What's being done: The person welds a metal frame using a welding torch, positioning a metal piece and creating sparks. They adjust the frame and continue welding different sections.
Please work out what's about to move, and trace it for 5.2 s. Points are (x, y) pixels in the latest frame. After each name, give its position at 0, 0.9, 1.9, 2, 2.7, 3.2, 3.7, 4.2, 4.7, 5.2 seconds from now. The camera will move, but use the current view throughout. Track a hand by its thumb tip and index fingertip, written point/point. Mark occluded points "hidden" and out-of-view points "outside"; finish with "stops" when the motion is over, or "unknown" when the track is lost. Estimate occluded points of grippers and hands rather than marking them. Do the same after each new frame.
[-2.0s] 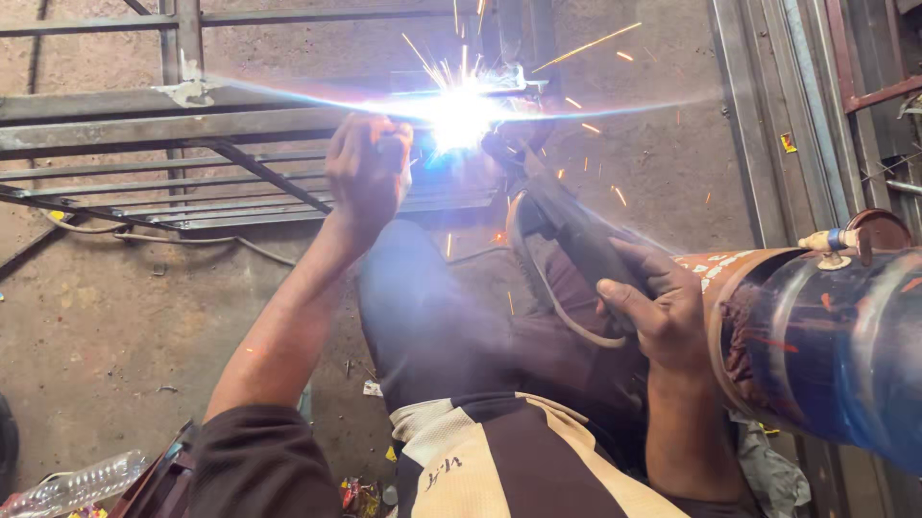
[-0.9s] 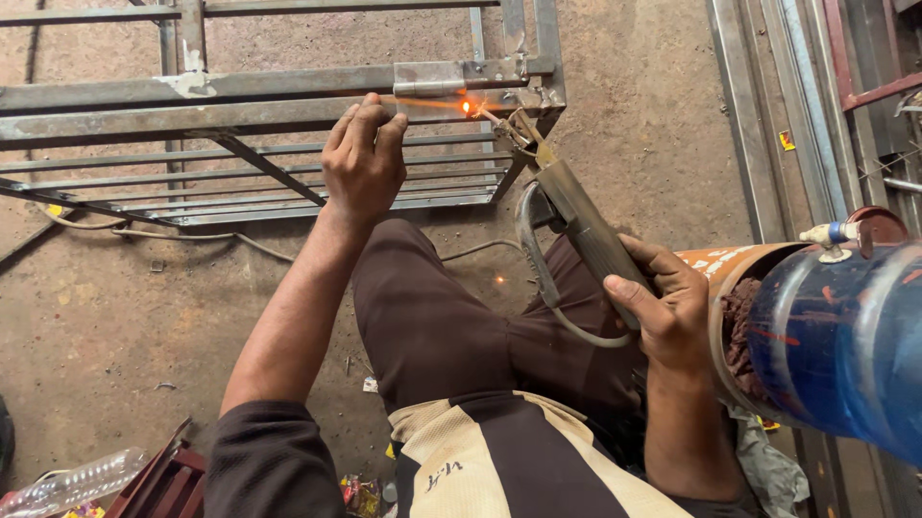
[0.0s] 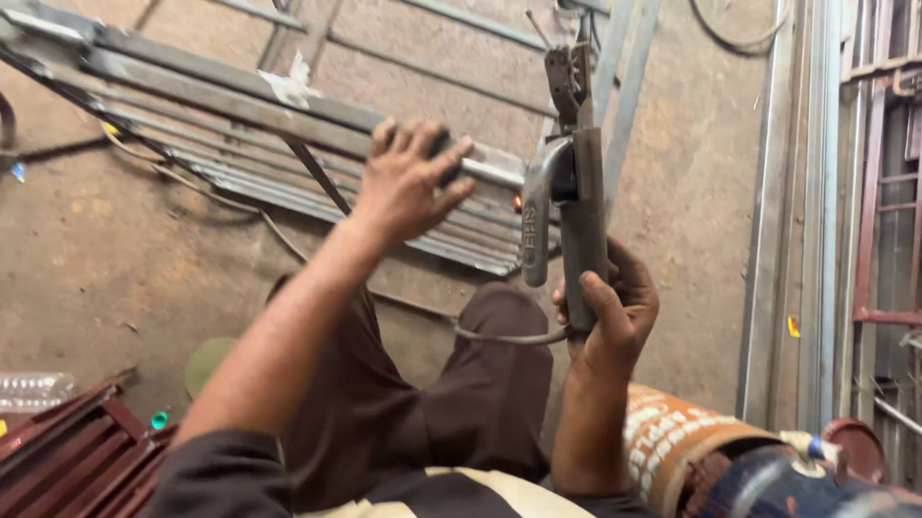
welding electrode holder with cable: (576, 201) (509, 301) hidden hidden hidden (466, 300) (485, 318) (497, 329) (507, 334) (526, 329)
steel cage frame with hinged door: (295, 101) (279, 76) (275, 89) stops
left hand: (471, 185)/(464, 139) (270, 46)/(266, 31) (248, 103)/(247, 93) (270, 181)/(266, 178) (281, 251)/(274, 257) (319, 250)/(310, 256) (400, 201)/(401, 124) (462, 221)/(467, 135) (456, 212)/(473, 137) (448, 212)/(455, 102)
right hand: (591, 275)/(599, 235) (467, 387)/(521, 350) (477, 377)/(530, 368) unknown

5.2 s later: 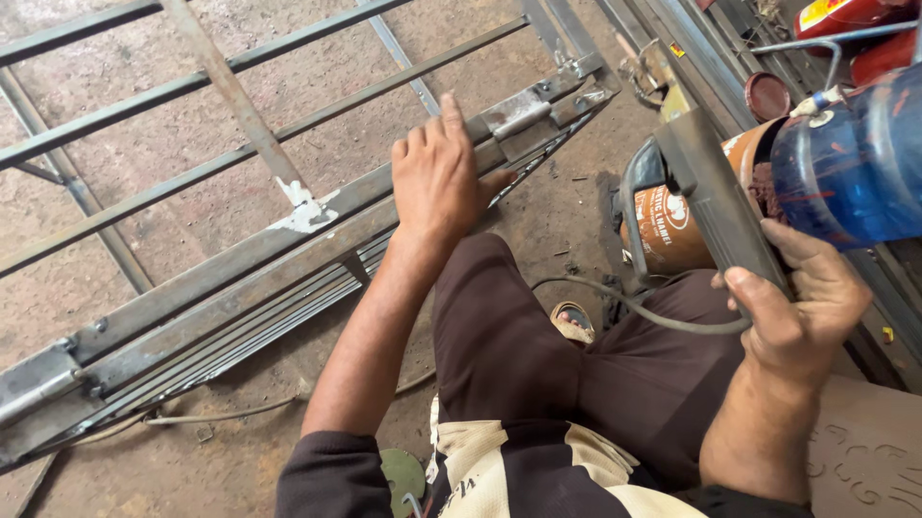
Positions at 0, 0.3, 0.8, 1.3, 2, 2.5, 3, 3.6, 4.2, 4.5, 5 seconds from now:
welding electrode holder with cable: (706, 187) (650, 76) (512, 28) (519, 27) (547, 60) (498, 76) (528, 41) (531, 51) (578, 30) (641, 173) (617, 249)
left hand: (514, 179)/(440, 90) (470, 163)/(402, 125) (409, 154)/(396, 151) (407, 157)/(396, 153) (433, 153)/(421, 136) (458, 142)/(445, 114) (412, 152)/(386, 117) (413, 159)/(391, 136) (419, 158)/(400, 141) (419, 149)/(400, 128) (405, 167)/(387, 145)
right hand: (741, 272)/(759, 228) (672, 165)/(699, 108) (533, 76)/(534, 15) (539, 77)/(544, 22) (572, 146)/(603, 86) (494, 127)/outside (533, 43)/outside (527, 87)/outside (558, 55)/outside (633, 206)/(651, 111) (632, 264)/(607, 213)

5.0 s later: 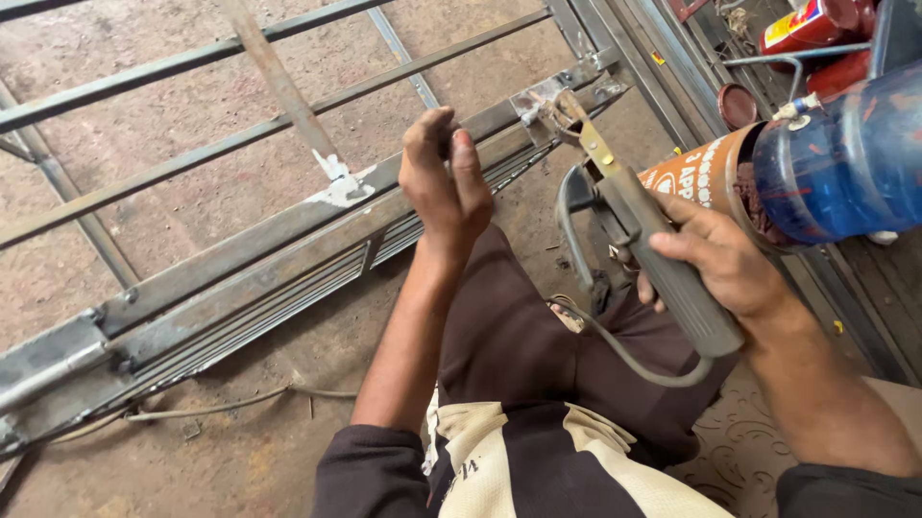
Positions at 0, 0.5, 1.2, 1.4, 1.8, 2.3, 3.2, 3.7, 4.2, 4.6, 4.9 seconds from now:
welding electrode holder with cable: (643, 230) (617, 236) (607, 235) (605, 240) (599, 243) (604, 237) (610, 240) (602, 241) (604, 240) (633, 262) (638, 283)
left hand: (450, 143)/(436, 120) (269, 173)/(245, 158) (267, 182)/(244, 161) (263, 181)/(244, 161) (268, 182)/(245, 159) (260, 188)/(246, 164) (266, 194)/(245, 167) (263, 193)/(248, 172) (267, 194)/(249, 170) (279, 185)/(259, 151) (286, 184)/(271, 161)
right hand: (660, 243)/(630, 198) (637, 259)/(612, 212) (628, 256)/(605, 211) (629, 256)/(608, 210) (627, 257)/(615, 208) (626, 254)/(603, 210) (632, 262)/(607, 214) (628, 262)/(609, 214) (626, 258)/(602, 217) (662, 290)/(634, 234) (668, 317)/(638, 264)

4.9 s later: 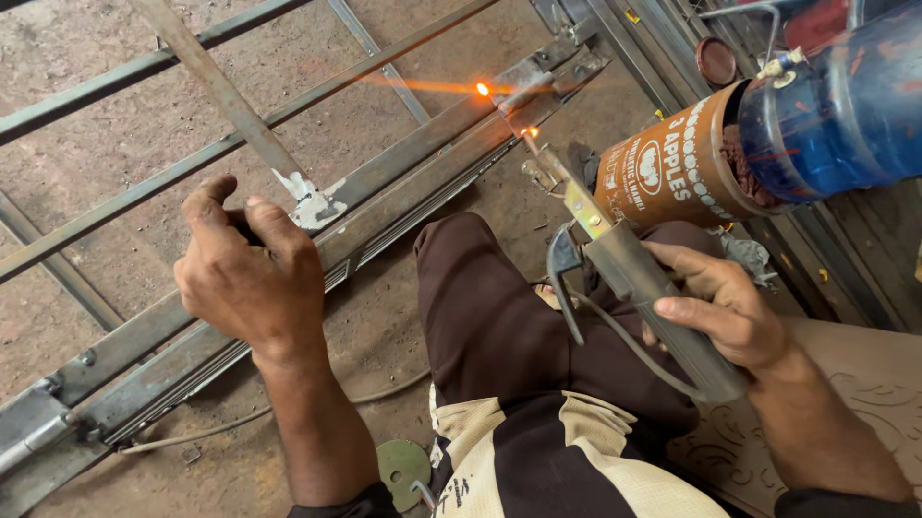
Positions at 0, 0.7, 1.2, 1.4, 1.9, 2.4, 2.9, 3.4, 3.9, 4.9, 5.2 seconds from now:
welding electrode holder with cable: (634, 273) (621, 266) (616, 267) (617, 268) (630, 277) (623, 273) (660, 230) (708, 104) (625, 75) (565, 99) (552, 104)
steel cage frame with hinged door: (320, 213) (320, 213) (320, 213) (320, 213) (320, 213) (320, 213) (320, 213) (295, 219) (299, 226) (304, 223) (301, 217)
left hand: (248, 212)/(227, 188) (242, 216)/(229, 193) (245, 213)/(227, 191) (237, 211)/(227, 192) (240, 213)/(226, 187) (246, 214)/(228, 189) (246, 215)/(230, 189) (275, 211)/(265, 264) (258, 201)/(250, 263) (257, 196)/(249, 242) (256, 190)/(248, 239)
right hand: (667, 308)/(633, 253) (648, 294)/(623, 243) (645, 294)/(616, 241) (644, 294)/(617, 242) (663, 314)/(640, 251) (650, 308)/(625, 254) (680, 269)/(663, 207) (698, 125)/(699, 103) (625, 77)/(617, 71) (542, 58)/(533, 62) (538, 59)/(537, 71)

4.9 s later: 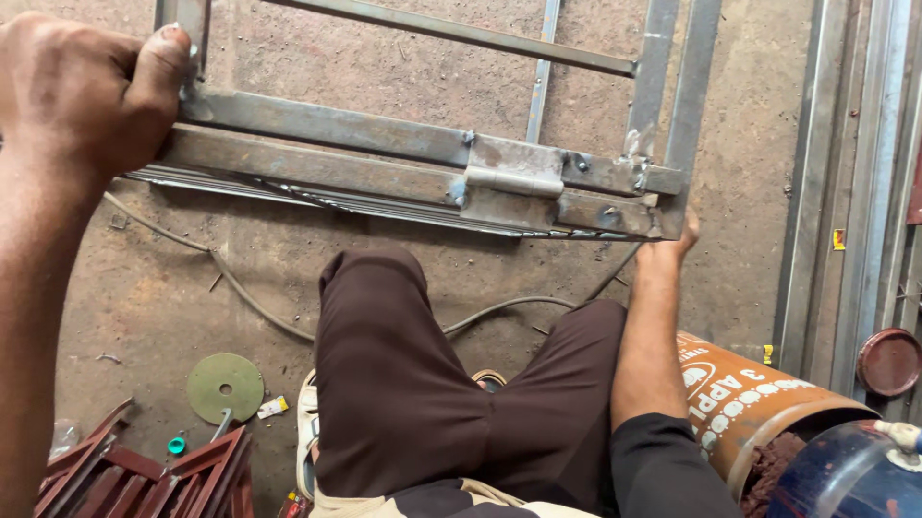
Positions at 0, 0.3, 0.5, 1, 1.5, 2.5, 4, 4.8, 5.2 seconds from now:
welding electrode holder with cable: (663, 246) (651, 240) (640, 240) (625, 235) (614, 229) (644, 242) (628, 239) (670, 216) (624, 242)
steel cage frame with hinged door: (187, 104) (197, 97) (204, 110) (196, 116) (187, 108) (201, 105) (203, 97) (204, 89) (213, 92)
left hand: (172, 45)/(152, 82) (183, 41)/(162, 81) (176, 33)/(170, 65) (196, 70)/(185, 74) (276, 192)/(192, 99) (274, 172)/(201, 101) (254, 64)/(180, 18) (250, 58)/(187, 29) (255, 60)/(188, 37)
right hand: (680, 191)/(670, 187) (675, 189)/(665, 198) (666, 189)/(658, 201) (655, 186)/(650, 200) (654, 180)/(635, 194) (682, 229)/(688, 240) (636, 198)/(628, 214) (671, 210)/(674, 224) (613, 236)/(630, 241)

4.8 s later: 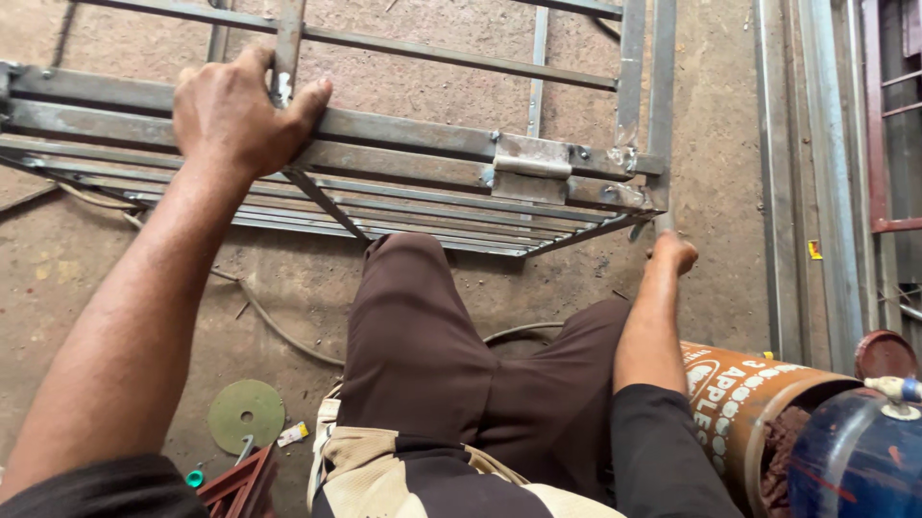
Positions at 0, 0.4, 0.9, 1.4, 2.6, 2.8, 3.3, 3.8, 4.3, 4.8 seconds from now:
welding electrode holder with cable: (660, 227) (622, 254) (622, 243) hidden (593, 227) stops
steel cage frame with hinged door: (285, 109) (289, 114) (271, 116) (277, 120) (288, 101) (309, 34) (303, 63) stops
left hand: (324, 84)/(274, 67) (325, 88)/(272, 73) (313, 93)/(261, 75) (315, 93)/(263, 75) (311, 96)/(272, 102) (321, 107)/(287, 109) (118, 456)/(18, 399) outside outside outside
right hand: (660, 223)/(664, 235) (611, 249)/(627, 254) (652, 223)/(651, 224) (624, 191)/(613, 192) (663, 195)/(665, 203) (634, 260)/(643, 278) outside outside outside outside

